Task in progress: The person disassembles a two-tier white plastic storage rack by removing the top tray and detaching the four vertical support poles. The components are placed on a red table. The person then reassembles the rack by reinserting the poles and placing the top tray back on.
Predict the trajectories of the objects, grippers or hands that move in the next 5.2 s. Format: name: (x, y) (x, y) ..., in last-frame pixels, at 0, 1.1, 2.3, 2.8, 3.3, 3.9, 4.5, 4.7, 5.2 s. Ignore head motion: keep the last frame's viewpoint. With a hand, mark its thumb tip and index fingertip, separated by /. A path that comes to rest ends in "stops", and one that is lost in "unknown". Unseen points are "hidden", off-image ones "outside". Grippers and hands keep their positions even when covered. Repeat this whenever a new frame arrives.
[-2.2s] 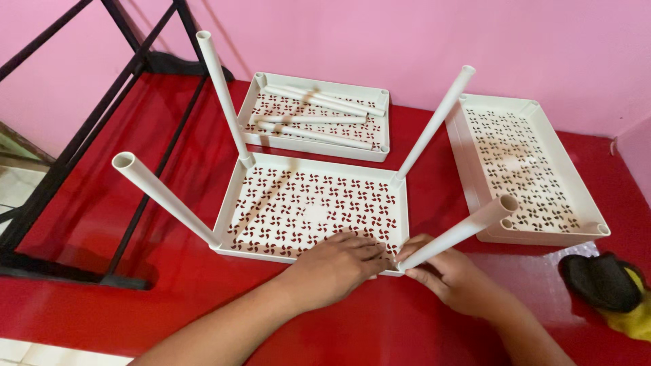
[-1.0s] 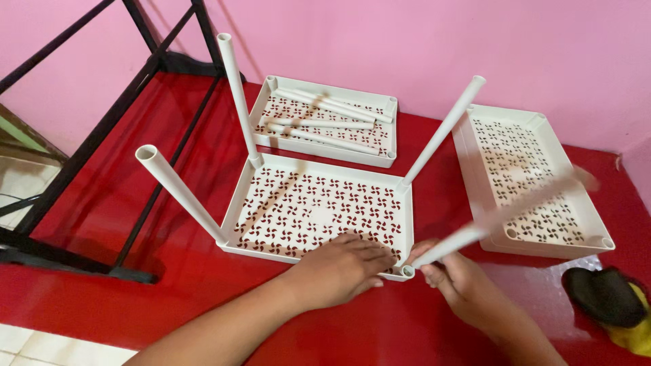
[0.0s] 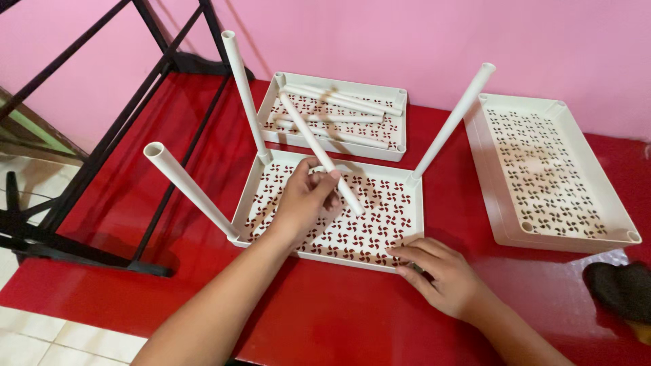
white perforated plastic tray: (331, 211) (330, 223) (333, 234) stops
white plastic pole: (320, 154) (320, 114) stops
white plastic pole: (452, 122) (452, 122) (453, 152) (463, 151) (469, 152) (468, 152) (469, 149) (463, 146) (459, 150)
left hand: (337, 174)/(334, 169) (347, 237)/(355, 201) (351, 259)/(361, 214) stops
right hand: (400, 270)/(392, 251) (429, 237)/(432, 230) (422, 213)/(439, 220) (427, 214)/(434, 214) (429, 216)/(442, 216) (431, 219)/(440, 213) (436, 216)/(438, 211) (435, 215)/(432, 208) (436, 212)/(434, 206)

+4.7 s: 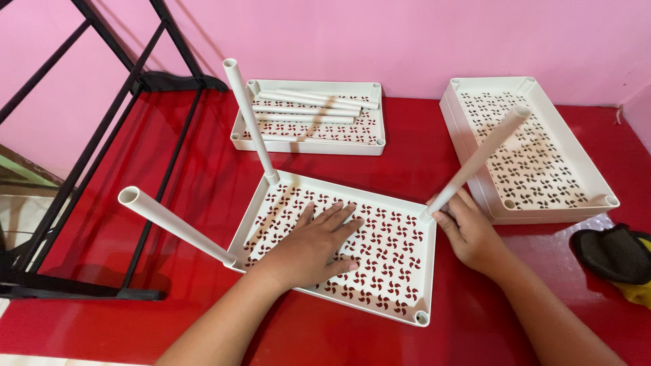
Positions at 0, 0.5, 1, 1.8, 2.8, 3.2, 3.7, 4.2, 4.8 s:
white perforated plastic tray: (336, 245) (335, 244) (340, 242) (330, 250) (368, 209) stops
white plastic pole: (476, 163) (475, 166) (368, 171) (259, 154) stops
white plastic pole: (180, 229) (180, 229) (180, 229) (180, 229) (265, 205) (270, 216) (276, 203) (275, 212) (277, 211)
left hand: (355, 267)/(359, 220) (355, 267)/(358, 220) (355, 267)/(360, 220) (325, 315)/(355, 255) (276, 257)/(271, 241) (290, 266)/(298, 245) (293, 258)/(297, 242) stops
right hand: (435, 213)/(431, 206) (436, 211)/(433, 204) (428, 205)/(428, 197) (378, 262)/(365, 212) (416, 263)/(412, 216) (405, 255)/(413, 220) (387, 264)/(377, 239) (395, 260)/(381, 243) (396, 261)/(381, 242)

